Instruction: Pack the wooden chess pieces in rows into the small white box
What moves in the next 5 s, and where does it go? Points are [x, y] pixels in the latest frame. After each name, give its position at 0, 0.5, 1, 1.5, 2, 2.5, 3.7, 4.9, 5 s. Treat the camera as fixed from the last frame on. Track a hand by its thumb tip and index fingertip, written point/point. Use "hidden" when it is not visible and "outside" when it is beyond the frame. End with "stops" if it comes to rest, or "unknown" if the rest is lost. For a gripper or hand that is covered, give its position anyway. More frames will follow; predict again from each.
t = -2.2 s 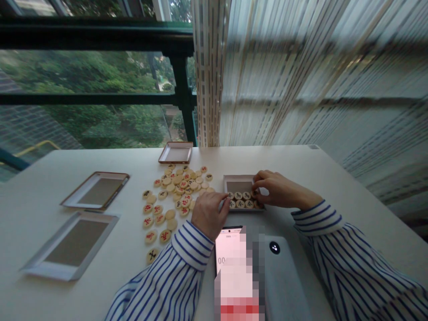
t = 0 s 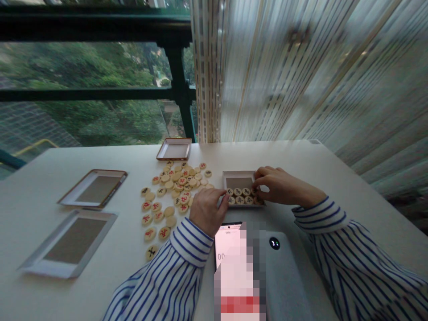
left hand: [228, 196]/[227, 194] [228, 196]/[227, 194] [228, 196]/[227, 194] [228, 196]/[227, 194] [228, 194]/[228, 192] [166, 174]/[168, 171] [157, 186]/[161, 183] [164, 187]/[167, 185] [165, 187]/[167, 185]
right hand: [259, 194]/[254, 193] [262, 196]/[254, 196] [260, 199]/[255, 202] [259, 199]/[257, 202] [254, 183]/[248, 183] [243, 186]/[237, 184] [186, 221]/[186, 221] [193, 184]/[193, 183] [190, 181]/[192, 180]

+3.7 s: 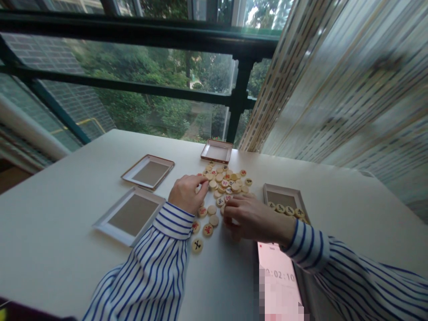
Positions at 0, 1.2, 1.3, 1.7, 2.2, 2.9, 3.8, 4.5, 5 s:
round wooden chess piece, black character: hidden [235, 184] [235, 184] [231, 182] [218, 188] [211, 195] hidden hidden [210, 199]
round wooden chess piece, red character: hidden hidden hidden hidden hidden hidden [212, 184] [205, 178] [178, 179]
left hand: [207, 183]/[209, 181] [212, 185]/[213, 184] [212, 186]/[213, 184] [222, 189]/[221, 181] [218, 191]/[218, 183] [212, 199]/[210, 194] [209, 198]/[207, 192] [207, 181]/[205, 175] [180, 179]/[178, 180]
right hand: [231, 225]/[230, 224] [235, 189]/[234, 187] [235, 186]/[235, 185] [233, 180]/[231, 182] [222, 185]/[220, 190] [223, 186]/[220, 184] [214, 184]/[212, 184] [207, 174]/[205, 180] [212, 171]/[211, 172]

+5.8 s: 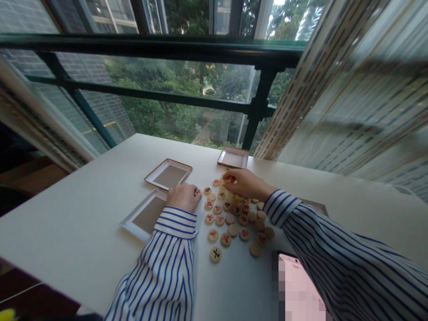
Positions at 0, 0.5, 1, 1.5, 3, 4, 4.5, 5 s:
round wooden chess piece, black character: hidden hidden hidden hidden [223, 177] [262, 191] [301, 209] [313, 218]
left hand: [200, 192]/[197, 195] [201, 193]/[197, 190] [200, 193]/[197, 191] [201, 194]/[198, 189] [205, 186]/[205, 182] [238, 192]/[234, 186] [298, 206]/[289, 200] [312, 218]/[301, 215]
right hand: [226, 184]/[223, 181] [227, 180]/[221, 174] [217, 184]/[215, 181] [213, 183]/[211, 182] [227, 183]/[225, 182] [265, 199]/[256, 189] [307, 219]/[296, 204] [318, 227]/[307, 213]

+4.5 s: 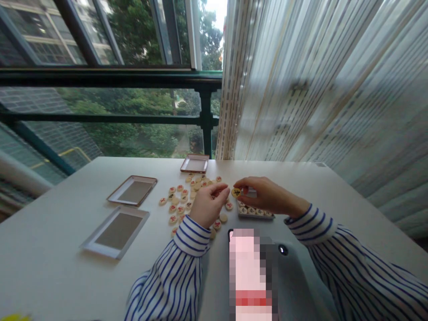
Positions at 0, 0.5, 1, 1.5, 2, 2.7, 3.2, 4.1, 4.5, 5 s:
round wooden chess piece, black character: [236, 192] [245, 196] [243, 197] [255, 193] [264, 194] [263, 196] stops
left hand: [231, 189]/[230, 187] [242, 196]/[241, 196] [241, 196]/[239, 198] [244, 205]/[240, 203] [243, 213]/[243, 208] stops
right hand: [239, 198]/[233, 189] [247, 201]/[241, 193] [245, 202]/[240, 195] [256, 198]/[250, 193] [265, 196]/[263, 197] [265, 197]/[263, 198] stops

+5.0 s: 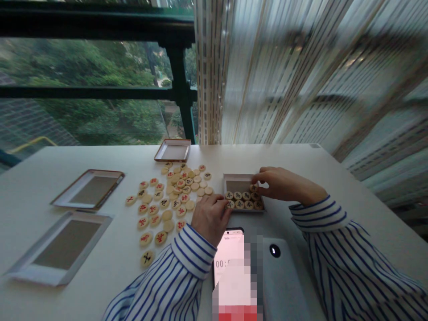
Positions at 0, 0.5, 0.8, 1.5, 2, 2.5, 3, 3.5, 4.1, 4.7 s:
right hand: [258, 189]/[253, 186] [260, 195]/[252, 194] [258, 195]/[252, 196] [257, 194]/[255, 197] [257, 194]/[254, 195] [257, 187]/[254, 187] [258, 187]/[254, 187] [261, 195]/[252, 194] stops

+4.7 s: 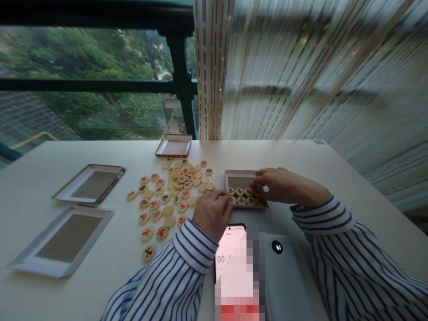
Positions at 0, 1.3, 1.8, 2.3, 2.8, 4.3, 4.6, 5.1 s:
left hand: [232, 203]/[232, 200] [232, 203]/[231, 200] [232, 203]/[231, 199] [233, 203]/[232, 199] [214, 187]/[216, 187] [135, 182]/[139, 179] [162, 198]/[167, 191] [166, 199]/[170, 191]
right hand: [263, 191]/[254, 192] [262, 190]/[256, 190] [260, 182]/[257, 184] [261, 178]/[256, 177] [266, 158]/[257, 155] [233, 178]/[231, 176] [204, 184]/[201, 184] [193, 199]/[193, 199]

